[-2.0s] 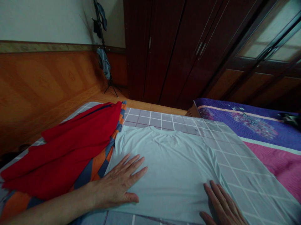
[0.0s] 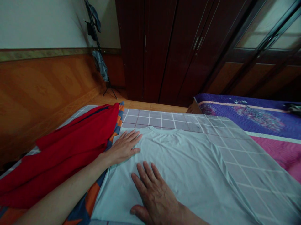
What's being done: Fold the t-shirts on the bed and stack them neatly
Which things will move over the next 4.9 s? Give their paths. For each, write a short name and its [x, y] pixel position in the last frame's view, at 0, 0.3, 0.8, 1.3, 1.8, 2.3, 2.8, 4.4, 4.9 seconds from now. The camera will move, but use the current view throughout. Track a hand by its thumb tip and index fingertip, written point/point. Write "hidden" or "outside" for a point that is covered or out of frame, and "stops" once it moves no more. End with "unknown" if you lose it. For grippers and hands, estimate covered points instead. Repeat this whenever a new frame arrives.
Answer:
pale blue t-shirt: [172, 170] [172, 170] [172, 170] [172, 170] [172, 170] [172, 170] [172, 170] [172, 170] [166, 170]
left hand: [138, 148]/[141, 135] [142, 154]/[144, 138] [143, 160]/[146, 143] unknown
right hand: [133, 216]/[131, 175] [134, 215]/[134, 173] [149, 155]/[154, 139] [157, 152]/[159, 138] [172, 151]/[177, 136] [189, 145]/[193, 134] [204, 168]/[204, 152] unknown

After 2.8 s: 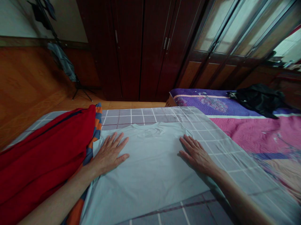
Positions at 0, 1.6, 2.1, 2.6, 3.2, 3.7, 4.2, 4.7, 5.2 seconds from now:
pale blue t-shirt: [147, 164] [147, 164] [145, 165] [138, 165] [120, 165] [124, 164] stops
left hand: [127, 154]/[128, 139] [141, 224]/[153, 181] [118, 186]/[127, 157] [88, 139]/[95, 136] [98, 147]/[99, 138] [98, 153]/[102, 135] [99, 151]/[104, 136] [113, 199]/[121, 154] [101, 221]/[122, 161]

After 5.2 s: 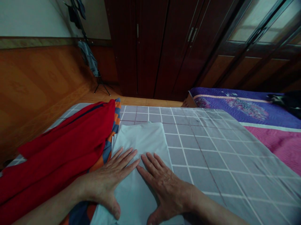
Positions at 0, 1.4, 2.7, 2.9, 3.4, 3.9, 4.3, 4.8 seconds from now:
left hand: [118, 220]/[140, 162] outside/[152, 194] outside outside outside outside outside outside
right hand: outside/[137, 166] outside/[172, 191] [205, 207]/[207, 217] [185, 182]/[181, 183] [168, 132]/[161, 125] [174, 144]/[161, 137] [159, 150]/[149, 135] [164, 140]/[161, 128]

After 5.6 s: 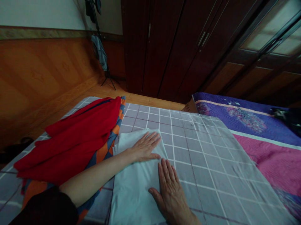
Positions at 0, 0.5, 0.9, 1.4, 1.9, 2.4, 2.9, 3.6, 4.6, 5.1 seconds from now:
pale blue t-shirt: [140, 172] [140, 172] [140, 172] [142, 172] [142, 175] [150, 177] [234, 179] [203, 130] stops
left hand: [161, 158]/[162, 140] [135, 156]/[136, 140] [124, 167]/[127, 149] [136, 134]/[136, 129] [148, 134]/[147, 129] [156, 134]/[153, 132] [211, 131]/[209, 129] [206, 160]/[208, 151] [157, 164]/[165, 151] [110, 129]/[110, 122]
right hand: [152, 187]/[158, 165] [152, 188]/[158, 164] [160, 185]/[164, 165] [174, 194]/[179, 201] [175, 195]/[176, 199] [185, 200]/[184, 202] [257, 204]/[257, 207] [245, 205]/[253, 196] [225, 202]/[238, 185] [177, 172]/[179, 154]

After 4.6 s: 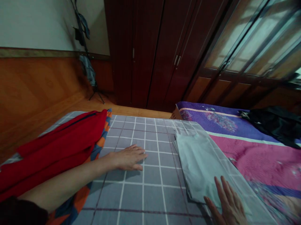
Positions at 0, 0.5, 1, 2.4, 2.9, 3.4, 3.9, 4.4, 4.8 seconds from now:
red t-shirt with printed graphic: [52, 155] [52, 155] [53, 161] [76, 158] [109, 164] [121, 166] [120, 174] [128, 165] [130, 170]
left hand: [142, 171]/[149, 158] [93, 142]/[94, 135] [72, 133]/[70, 129] [125, 167]/[125, 164] [106, 188]/[109, 160] [128, 208]/[126, 214] [90, 147]/[88, 144] [109, 123]/[111, 122] [117, 149]/[118, 147]
right hand: [206, 199]/[214, 179] [162, 177]/[161, 158] [132, 163]/[131, 150] [134, 163]/[133, 151] [139, 154]/[133, 151] [157, 140]/[157, 143] [139, 150]/[141, 142] [159, 141]/[159, 140] [149, 143]/[150, 140]

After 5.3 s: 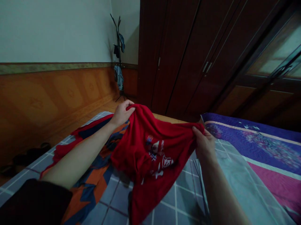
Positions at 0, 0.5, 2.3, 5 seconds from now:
red t-shirt with printed graphic: [153, 153] [148, 172] stops
left hand: [134, 109]/[135, 107] [133, 171]/[143, 151] [108, 171]/[112, 169] unknown
right hand: [192, 128]/[189, 128] [145, 208]/[148, 177] [187, 217]/[188, 204] [217, 205]/[216, 206]

